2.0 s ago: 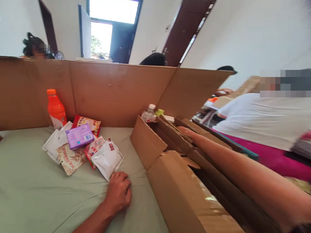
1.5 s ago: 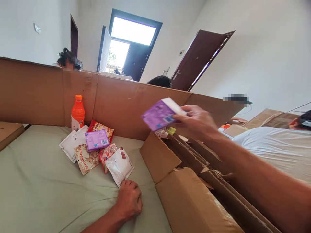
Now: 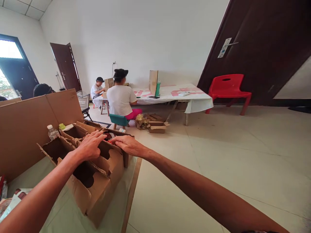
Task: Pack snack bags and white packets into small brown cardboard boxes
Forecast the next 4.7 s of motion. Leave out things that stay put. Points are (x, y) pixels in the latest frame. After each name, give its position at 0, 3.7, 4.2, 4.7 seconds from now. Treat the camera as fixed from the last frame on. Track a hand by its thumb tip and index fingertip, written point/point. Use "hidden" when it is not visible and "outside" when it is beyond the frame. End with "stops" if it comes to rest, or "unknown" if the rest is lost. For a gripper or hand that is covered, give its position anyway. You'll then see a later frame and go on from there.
right hand: (116, 142)/(108, 145) (88, 130)/(89, 128) (85, 134)/(86, 132) unknown

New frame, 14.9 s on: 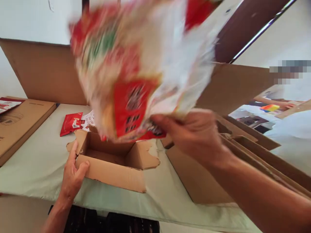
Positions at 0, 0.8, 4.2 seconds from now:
large clear snack bag with red label: hidden (108, 153) (118, 149)
small taped cardboard box: (113, 159) (115, 158) (119, 154)
left hand: (87, 157)/(77, 141) (90, 159)/(81, 140) (100, 152)/(92, 136)

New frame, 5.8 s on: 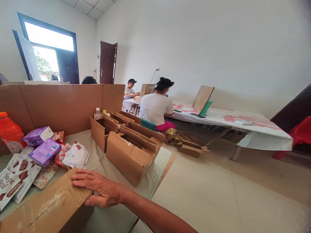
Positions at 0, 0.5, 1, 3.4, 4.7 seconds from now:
small taped cardboard box: (51, 206) outside outside outside outside
right hand: (84, 210)/(70, 186) (73, 209)/(59, 202) (55, 227)/(47, 218) unknown

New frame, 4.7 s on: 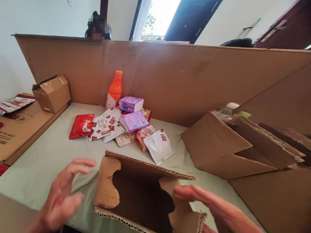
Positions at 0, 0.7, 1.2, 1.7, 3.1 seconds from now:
red snack bag: (82, 126) (64, 115) (194, 200) (244, 158) (135, 194)
open brown cardboard box: hidden (142, 213) (142, 213) (147, 209) (158, 215)
left hand: (85, 183)/(91, 169) (54, 118)/(58, 114) (129, 154)/(152, 161) (126, 229)/(126, 224) (110, 218)/(108, 232)

